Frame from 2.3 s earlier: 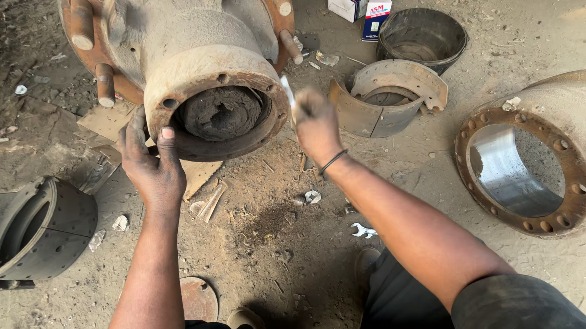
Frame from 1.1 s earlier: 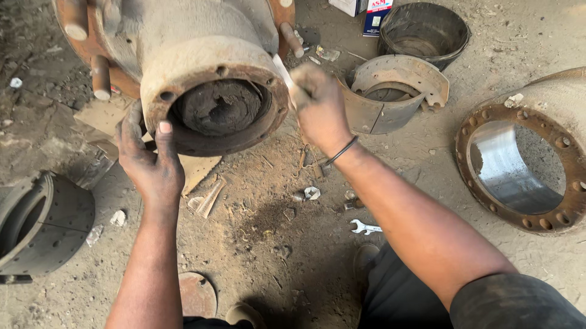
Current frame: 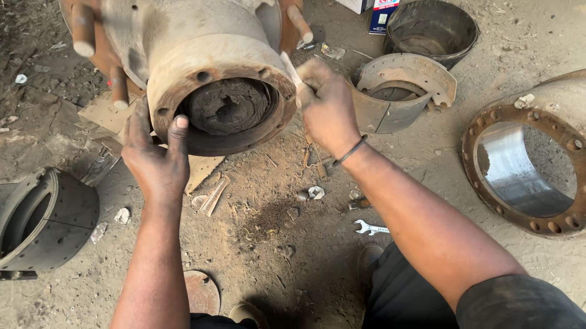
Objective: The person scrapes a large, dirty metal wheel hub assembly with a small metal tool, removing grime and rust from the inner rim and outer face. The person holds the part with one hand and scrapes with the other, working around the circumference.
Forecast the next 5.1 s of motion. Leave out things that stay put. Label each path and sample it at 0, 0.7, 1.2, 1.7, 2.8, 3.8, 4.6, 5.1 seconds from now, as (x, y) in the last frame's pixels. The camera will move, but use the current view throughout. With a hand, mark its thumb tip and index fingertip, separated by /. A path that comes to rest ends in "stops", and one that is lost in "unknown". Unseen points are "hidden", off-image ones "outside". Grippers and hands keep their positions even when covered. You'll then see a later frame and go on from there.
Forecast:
left hand: (186, 112)/(146, 92) (192, 124)/(162, 116) (194, 125)/(152, 108) (194, 132)/(163, 116) (185, 130)/(145, 100) (187, 136)/(156, 124) (190, 124)/(166, 111) (189, 127)/(153, 110)
right hand: (303, 92)/(301, 91) (299, 92)/(296, 91) (303, 90)/(299, 90) (300, 99)/(298, 97) (293, 91)/(290, 89) (294, 86)/(289, 87) (299, 87)/(299, 87) (294, 86)/(289, 82)

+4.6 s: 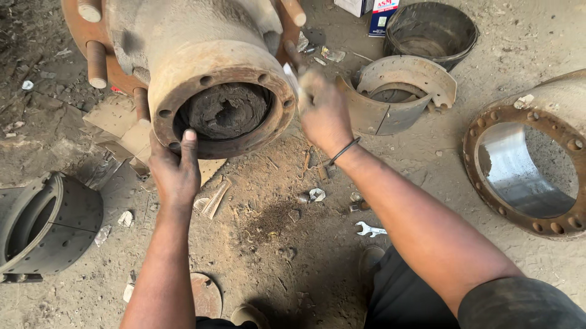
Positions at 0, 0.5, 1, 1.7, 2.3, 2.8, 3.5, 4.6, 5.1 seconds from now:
large rusty wheel hub with studs: (203, 48) (204, 50) (204, 48) (195, 60) (190, 55) (208, 55) stops
small flat metal scraper blade: (293, 80) (282, 73) (297, 68) (286, 79) (271, 69) (278, 69) (299, 70) (276, 49) (228, 56)
left hand: (192, 128)/(168, 115) (190, 130)/(155, 115) (192, 131)/(150, 109) (185, 163)/(143, 148) (173, 150)/(134, 115) (107, 180)/(81, 191) (129, 172)/(111, 175) (118, 199)/(96, 187) unknown
right hand: (299, 90)/(298, 91) (293, 89)/(288, 86) (317, 78)/(305, 63) (303, 92)/(290, 79) (281, 75)/(273, 63) (289, 85)/(284, 74) (307, 86)/(301, 79) (288, 66)/(284, 47) (245, 70)/(238, 53)

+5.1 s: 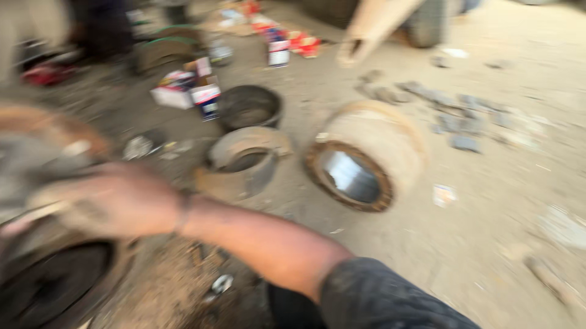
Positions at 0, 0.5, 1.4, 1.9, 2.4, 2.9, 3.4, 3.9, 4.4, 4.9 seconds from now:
large rusty wheel hub with studs: (37, 219) (35, 208) outside outside outside outside outside outside outside outside
small flat metal scraper blade: (37, 215) (50, 214) (73, 213) (61, 210) (61, 209) (88, 199) (75, 180) (66, 185) (87, 184) (89, 180)
right hand: (67, 218)/(51, 205) (79, 172)/(72, 166) (92, 207)/(82, 204) (73, 199)/(63, 195) (77, 199)/(70, 199) (94, 185)/(88, 187) (93, 186)/(83, 181) (93, 179)/(85, 175) (95, 181)/(86, 180) (98, 177)/(90, 176)

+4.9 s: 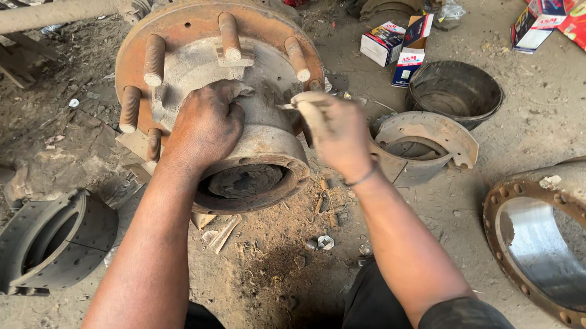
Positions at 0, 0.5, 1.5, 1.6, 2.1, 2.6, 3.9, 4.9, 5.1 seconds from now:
small flat metal scraper blade: (290, 107) (291, 103) (289, 125) (288, 122) (301, 120) (302, 122) (302, 122) (302, 121) (293, 124)
left hand: (235, 109)/(237, 101) (234, 108)/(241, 93) (231, 108)/(239, 91) (231, 108)/(239, 90) (229, 110)/(234, 94) (223, 111)/(229, 97) (218, 111)/(230, 95) stops
right hand: (297, 108)/(292, 103) (298, 107)/(292, 102) (296, 113)/(288, 116) (303, 110)/(293, 114) (304, 116)/(300, 117) (300, 118)/(297, 127) (288, 117)/(285, 126) (298, 116)/(297, 120) (297, 120)/(295, 127)

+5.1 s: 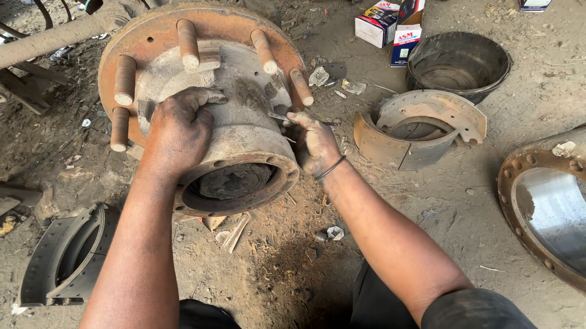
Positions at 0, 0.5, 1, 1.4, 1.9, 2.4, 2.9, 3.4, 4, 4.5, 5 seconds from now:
small flat metal scraper blade: (287, 119) (288, 118) (281, 115) (279, 112) (293, 121) (290, 116) (289, 116) (286, 115) (296, 120) (271, 109) (273, 101)
right hand: (291, 114)/(291, 121) (292, 115)/(291, 124) (282, 108)/(277, 115) (284, 108)/(284, 114) (276, 123)/(282, 120) (274, 114)/(278, 114) (277, 116)/(285, 123) (278, 116)/(282, 123) (279, 117)/(287, 123) (269, 107)/(273, 111) (264, 100)/(267, 100)

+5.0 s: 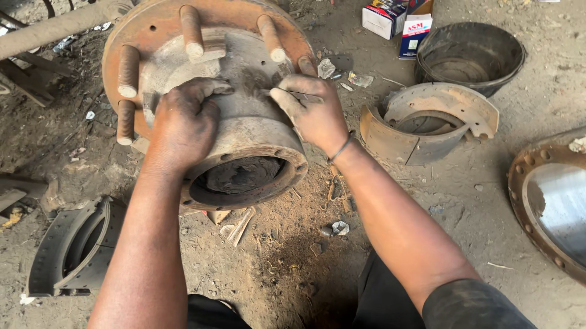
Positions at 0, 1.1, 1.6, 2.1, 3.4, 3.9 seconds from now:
large rusty wheel hub with studs: (215, 101) (223, 101) (223, 100) (223, 100) (226, 98) (228, 98)
small flat metal scraper blade: (280, 93) (293, 83) (288, 84) (274, 93) (277, 98) (273, 104)
left hand: (212, 105)/(223, 89) (219, 104)/(234, 86) (220, 103)/(230, 87) (239, 100)/(234, 72) (224, 92)/(229, 81) (222, 95)/(233, 78)
right hand: (271, 91)/(274, 92) (277, 84)/(282, 79) (272, 85)/(276, 78) (257, 97)/(256, 92) (272, 93)/(273, 97) (281, 85)/(284, 92)

